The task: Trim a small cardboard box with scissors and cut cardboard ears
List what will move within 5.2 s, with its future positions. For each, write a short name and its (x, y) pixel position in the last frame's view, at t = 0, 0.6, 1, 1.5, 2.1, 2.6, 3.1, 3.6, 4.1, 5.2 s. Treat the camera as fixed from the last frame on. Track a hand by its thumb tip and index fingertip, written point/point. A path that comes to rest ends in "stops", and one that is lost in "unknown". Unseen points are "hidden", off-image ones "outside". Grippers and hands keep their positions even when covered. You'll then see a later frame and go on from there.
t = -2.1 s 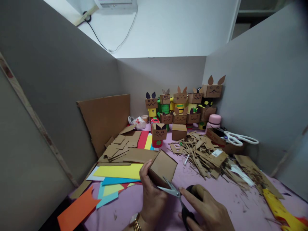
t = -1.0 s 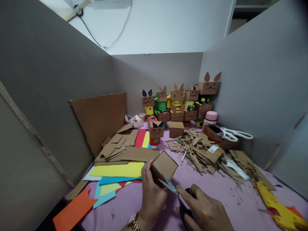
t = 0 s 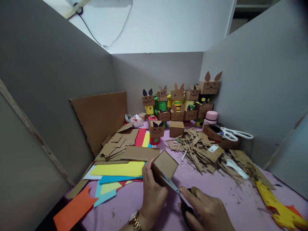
small cardboard box: (165, 167) (166, 169) (167, 169) (168, 170) (169, 171) (169, 171) (171, 172) (171, 172) stops
black-handled scissors: (180, 195) (180, 195) (179, 194) (180, 195) (180, 194) (180, 194) (180, 194) (180, 193) (182, 184) (179, 193)
left hand: (165, 177)/(153, 161) (166, 179)/(155, 162) (165, 180)/(155, 162) (168, 180)/(158, 163) (168, 180)/(158, 163) (168, 180)/(159, 163) (170, 181)/(161, 164) (170, 185)/(161, 164) (172, 180)/(157, 163) (168, 179)/(160, 163)
right hand: (193, 209)/(179, 190) (193, 209)/(179, 191) (190, 206)/(178, 188) (193, 210)/(179, 190) (190, 207)/(178, 188) (193, 208)/(180, 189) (189, 206)/(178, 188) (193, 207)/(179, 189) (183, 198)/(179, 179) (185, 206)/(178, 189)

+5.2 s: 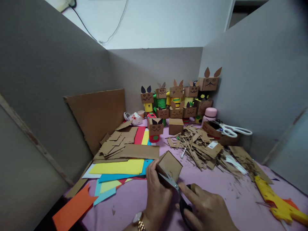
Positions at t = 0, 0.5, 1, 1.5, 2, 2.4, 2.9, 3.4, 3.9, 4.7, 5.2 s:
small cardboard box: (169, 168) (170, 168) (172, 170) (172, 170) (174, 172) (173, 171) (175, 172) (176, 172) (177, 173) (175, 172) (179, 175)
black-handled scissors: (179, 190) (180, 189) (180, 191) (180, 190) (180, 190) (181, 188) (180, 188) (182, 187) (182, 186) (186, 184) (184, 187)
left hand: (168, 177)/(160, 161) (169, 177)/(160, 160) (170, 179)/(162, 162) (171, 179)/(163, 162) (174, 181)/(165, 162) (175, 180)/(164, 162) (175, 180)/(166, 162) (175, 184)/(164, 162) (175, 188)/(169, 165) (176, 184)/(165, 164) (175, 190)/(171, 166)
right hand: (185, 203)/(178, 186) (185, 200)/(179, 183) (190, 203)/(180, 186) (189, 203)/(180, 185) (177, 203)/(181, 192) (179, 202)/(181, 190) (177, 202)/(181, 189) (181, 198)/(184, 192) (181, 200)/(183, 191) (183, 197)/(188, 189) (183, 202)/(186, 193)

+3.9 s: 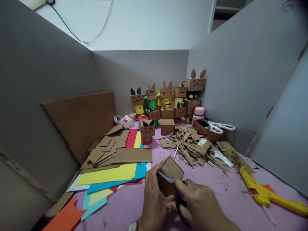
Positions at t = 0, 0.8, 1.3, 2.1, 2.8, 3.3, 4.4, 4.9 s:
small cardboard box: (170, 175) (168, 174) (172, 176) (172, 176) (173, 176) (172, 175) (160, 172) (173, 184)
black-handled scissors: (175, 187) (179, 185) (177, 188) (177, 188) (178, 188) (179, 187) (190, 175) (197, 180)
left hand: (169, 190)/(161, 167) (169, 186)/(158, 166) (169, 192)/(163, 168) (170, 192)/(163, 168) (172, 191)/(164, 169) (173, 189)/(160, 167) (163, 181)/(152, 182) (177, 200)/(154, 163)
right hand: (175, 201)/(177, 192) (176, 198)/(181, 189) (177, 203)/(179, 194) (180, 199)/(180, 194) (179, 200)/(180, 193) (173, 192)/(182, 193) (179, 174)/(183, 164) (198, 203)/(183, 168)

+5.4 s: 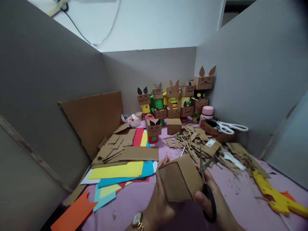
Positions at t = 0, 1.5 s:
left hand: (186, 197)/(168, 162) (176, 193)/(170, 161)
right hand: (198, 192)/(189, 164) (194, 184)/(192, 164)

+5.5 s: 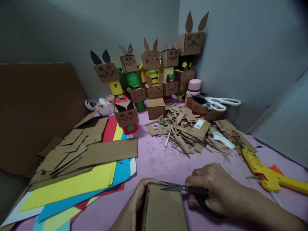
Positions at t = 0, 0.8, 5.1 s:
right hand: (188, 200)/(194, 197) (192, 197)/(193, 199) (210, 196)/(202, 201)

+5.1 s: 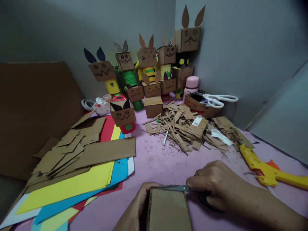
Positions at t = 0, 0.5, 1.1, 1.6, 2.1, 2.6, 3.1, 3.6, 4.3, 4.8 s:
small cardboard box: hidden hidden (159, 206) (159, 210) (156, 215) (154, 213) (152, 210) (154, 212) stops
black-handled scissors: (191, 189) (189, 187) (187, 170) (191, 175) (192, 171) (186, 162) (184, 176) (191, 184) (190, 183) (188, 182)
right hand: (208, 193)/(199, 198) (195, 189)/(196, 196) (188, 189)/(182, 169) (187, 204)/(175, 182) (193, 204)/(175, 166) (177, 171)/(176, 158) (186, 198)/(177, 181) (200, 214)/(187, 194) (204, 192)/(196, 197) (201, 194)/(186, 193)

